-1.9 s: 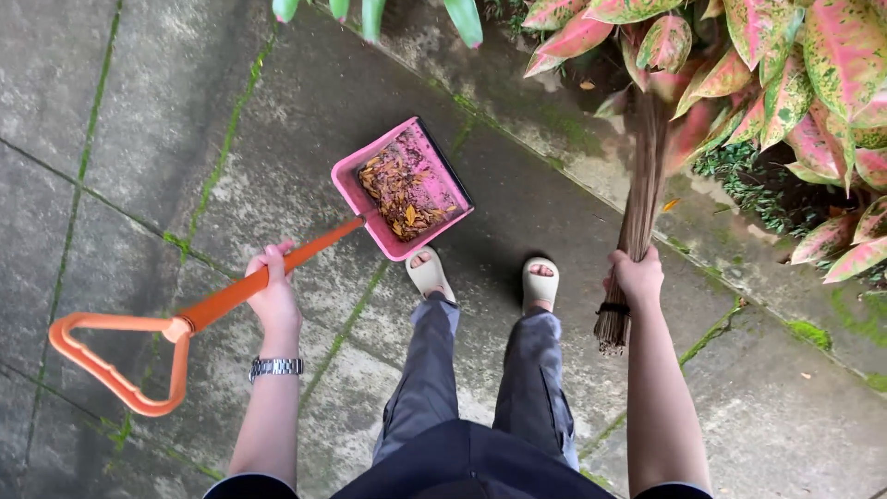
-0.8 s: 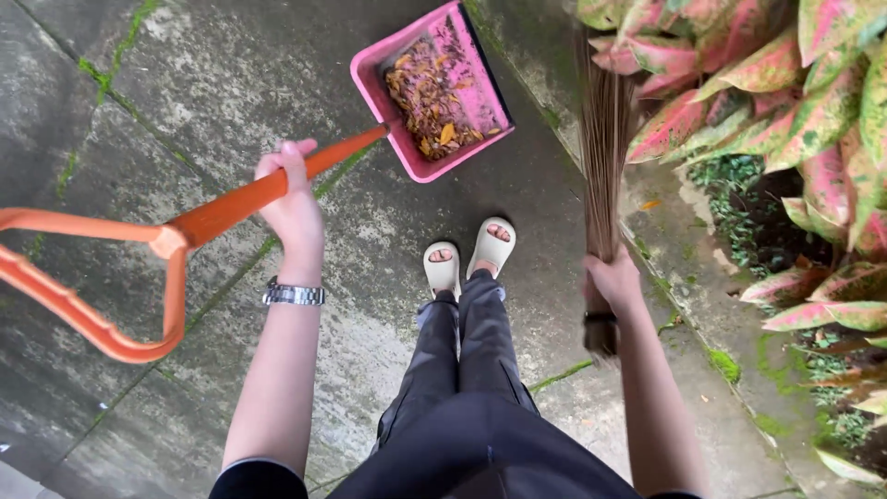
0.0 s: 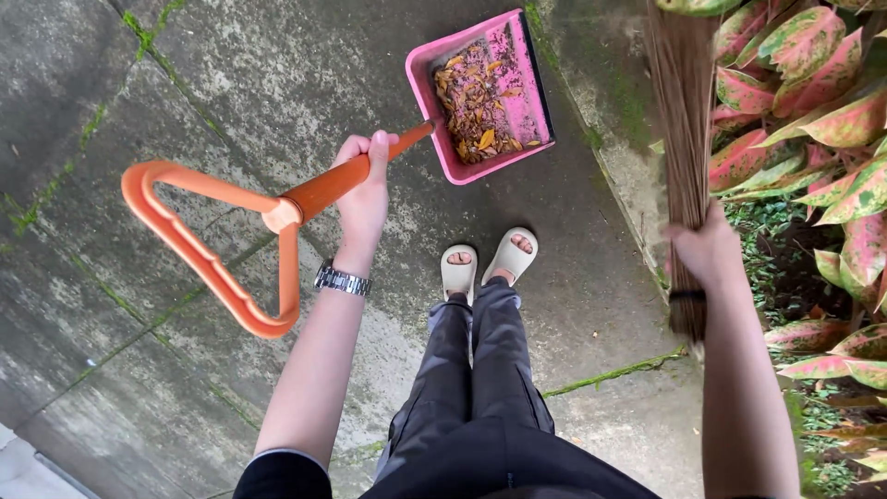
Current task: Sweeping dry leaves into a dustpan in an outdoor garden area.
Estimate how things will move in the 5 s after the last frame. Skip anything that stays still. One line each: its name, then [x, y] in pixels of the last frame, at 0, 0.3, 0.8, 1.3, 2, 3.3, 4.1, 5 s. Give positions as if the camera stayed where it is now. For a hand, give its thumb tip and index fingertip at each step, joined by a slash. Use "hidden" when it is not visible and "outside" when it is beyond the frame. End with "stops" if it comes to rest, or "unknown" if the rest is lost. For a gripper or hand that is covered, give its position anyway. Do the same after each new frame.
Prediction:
pink dustpan with long orange handle: [457, 111] [450, 109] [452, 106] [458, 118] [508, 194] [604, 267] [598, 273] [592, 284]
brown stick broom: [687, 159] [642, 168] [608, 153] [615, 182] [697, 385] [751, 318] [723, 334] [766, 327]
left hand: [378, 135]/[382, 161] [378, 135]/[383, 161] [383, 133]/[387, 159] [382, 133]/[386, 159] [356, 212]/[356, 223] [486, 301]/[486, 305] [523, 280]/[518, 295] [518, 278]/[510, 295]
right hand: [667, 231]/[695, 210] [640, 249]/[658, 235] [610, 231]/[629, 205] [609, 263]/[629, 246] [645, 445]/[675, 443] [724, 366]/[744, 352] [718, 409]/[742, 373] [720, 386]/[735, 374]

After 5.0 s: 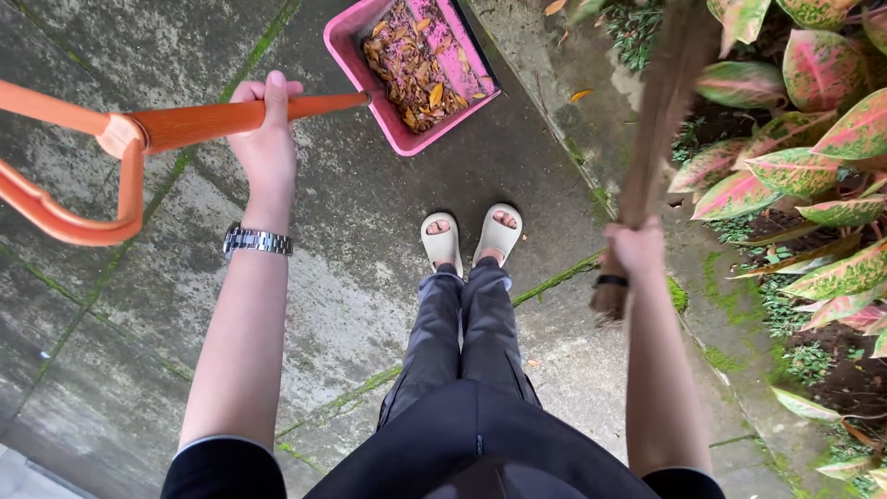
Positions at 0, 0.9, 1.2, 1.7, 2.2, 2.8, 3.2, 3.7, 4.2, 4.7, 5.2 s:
pink dustpan with long orange handle: [389, 86] [389, 83] [375, 86] [364, 87] [332, 91] [278, 93] [289, 106] [311, 109] [283, 89] [227, 42] [201, 11]
brown stick broom: [651, 152] [555, 180] [519, 196] [513, 191] [558, 255] [386, 227] [513, 323] [420, 265] [554, 204] [510, 45] [452, 18]
left hand: [276, 74]/[281, 104] [275, 77]/[282, 105] [271, 85]/[278, 111] [270, 87]/[279, 113] [194, 100]/[204, 122] [158, 87]/[170, 112] [135, 124]/[147, 141] [174, 95]/[183, 114] [98, 100]/[114, 118] [76, 74]/[99, 95] [82, 41]/[110, 67]
right hand: [610, 232]/[630, 220] [538, 279]/[566, 253] [513, 279]/[528, 265] [522, 267]/[534, 245] [523, 335]/[536, 332] [380, 286]/[392, 277] [469, 347]/[473, 350] [408, 340]/[424, 318] [512, 254]/[513, 255] [494, 142]/[517, 116] [481, 120]/[497, 80]

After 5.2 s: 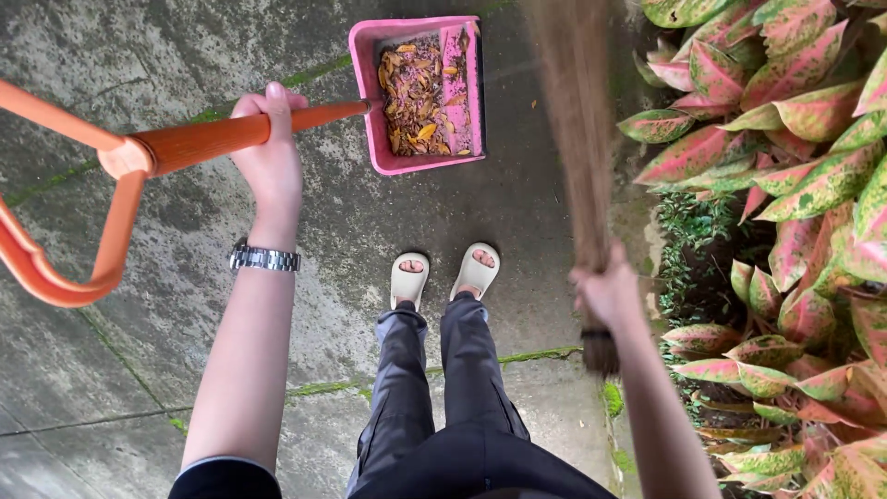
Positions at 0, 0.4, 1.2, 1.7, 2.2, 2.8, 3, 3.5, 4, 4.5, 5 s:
pink dustpan with long orange handle: [395, 101] [390, 102] [336, 129] [340, 148] [332, 156] [317, 153] [313, 152] [330, 154] [379, 148] [467, 141] [476, 143]
brown stick broom: [585, 180] [612, 199] [517, 207] [516, 241] [475, 263] [469, 201] [483, 249] [452, 270] [669, 232] [639, 237] [613, 265]
left hand: [272, 85]/[283, 114] [278, 99]/[289, 126] [192, 161]/[207, 178] [205, 167]/[220, 187] [213, 165]/[226, 185] [208, 164]/[221, 184] [208, 160]/[222, 180] [216, 160]/[226, 181] [218, 156]/[230, 176] [360, 120]/[365, 144] [392, 121]/[389, 150]
right hand: [578, 275]/[598, 244] [627, 280]/[637, 251] [535, 271]/[557, 237] [523, 298]/[534, 283] [481, 323]/[492, 309] [479, 259]/[495, 242] [502, 322]/[518, 297] [459, 342]/[470, 328] [622, 279]/[635, 273] [608, 296]/[619, 286] [582, 329]/[594, 322]

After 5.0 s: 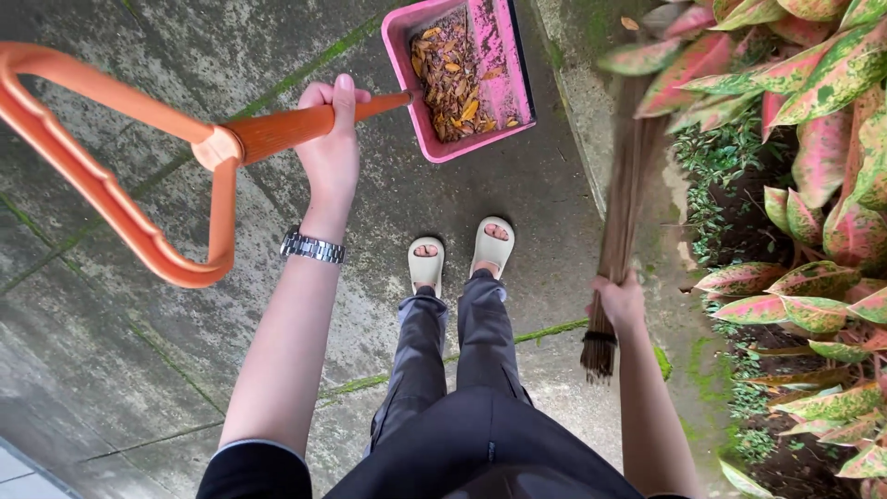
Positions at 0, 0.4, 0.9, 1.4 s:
brown stick broom: [624, 208] [646, 187] [608, 195] [531, 197]
left hand: [342, 77]/[349, 110] [345, 78]/[348, 109] [345, 83]/[351, 110] [313, 99]/[319, 123]
right hand: [599, 281]/[613, 272] [612, 260]/[638, 240] [589, 293]/[611, 258] [538, 295]/[557, 256]

